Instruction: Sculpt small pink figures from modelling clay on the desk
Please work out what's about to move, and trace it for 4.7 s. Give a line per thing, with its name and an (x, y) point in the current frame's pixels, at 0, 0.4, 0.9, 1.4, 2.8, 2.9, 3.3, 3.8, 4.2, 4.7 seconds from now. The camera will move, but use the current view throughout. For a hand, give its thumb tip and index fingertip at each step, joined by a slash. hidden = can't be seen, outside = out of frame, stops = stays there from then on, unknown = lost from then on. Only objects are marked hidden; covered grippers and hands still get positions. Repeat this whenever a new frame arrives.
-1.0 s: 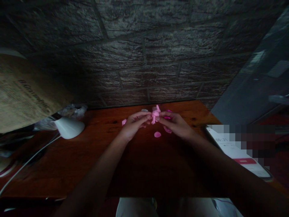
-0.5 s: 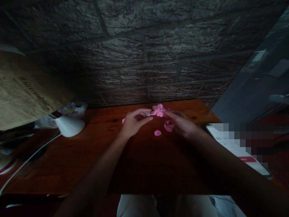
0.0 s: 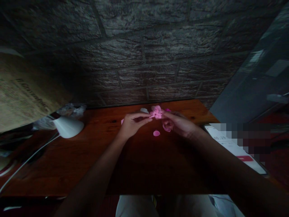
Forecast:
pink clay figure: (157, 113) (156, 113) (157, 114) (156, 114) (157, 115) (157, 114) (153, 118) (153, 123) stops
left hand: (151, 120)/(152, 116) (150, 119)/(151, 117) (150, 121)/(152, 117) (152, 123)/(152, 118) (151, 124)/(151, 118) (150, 125)/(151, 114) (147, 116)/(148, 112) (148, 118)/(150, 116) (149, 119)/(151, 117) (149, 119)/(151, 119)
right hand: (160, 112)/(160, 117) (160, 113)/(161, 119) (160, 113)/(160, 119) (159, 114)/(160, 119) (159, 115)/(159, 117) (160, 113)/(159, 117) (154, 119)/(152, 119) (155, 124)/(154, 126) (156, 127)/(156, 128) (159, 122)/(158, 124)

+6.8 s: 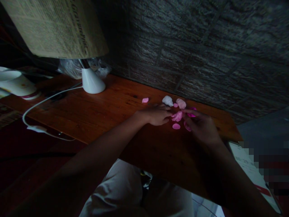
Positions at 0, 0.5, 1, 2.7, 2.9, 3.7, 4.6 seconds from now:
pink clay figure: (178, 116) (178, 117) (178, 118) (180, 117) (181, 117) (181, 109) (186, 109)

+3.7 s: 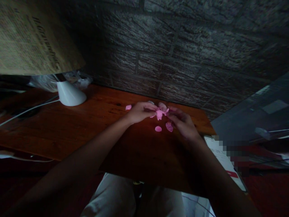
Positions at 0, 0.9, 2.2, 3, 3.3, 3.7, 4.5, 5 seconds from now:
pink clay figure: (159, 113) (163, 113) (164, 114) (165, 114) (165, 114) (165, 113) (162, 114) (158, 117)
left hand: (157, 115)/(159, 111) (159, 113)/(160, 111) (160, 114)/(161, 112) (162, 115)/(165, 113) (162, 114)/(166, 110) (163, 115)/(169, 111) (162, 115)/(164, 110) (157, 116)/(159, 111)
right hand: (166, 113)/(165, 109) (166, 113)/(166, 110) (166, 113)/(165, 111) (165, 114)/(165, 110) (165, 113)/(166, 109) (166, 112)/(167, 109) (164, 114)/(166, 106) (160, 129)/(162, 124)

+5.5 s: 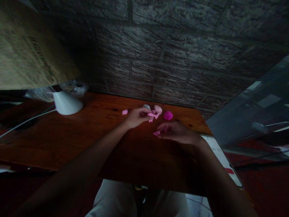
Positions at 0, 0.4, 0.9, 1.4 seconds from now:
pink clay figure: (152, 116) (148, 111) (152, 110) (153, 111)
small pink clay lump: (154, 112) (157, 110) (163, 108) (169, 106)
left hand: (152, 118)/(152, 115) (147, 113)/(146, 107) (150, 114)/(151, 108) (154, 115)/(153, 109)
right hand: (159, 135)/(158, 134) (156, 113)/(151, 112) (153, 115)/(151, 114) (170, 109)/(167, 103)

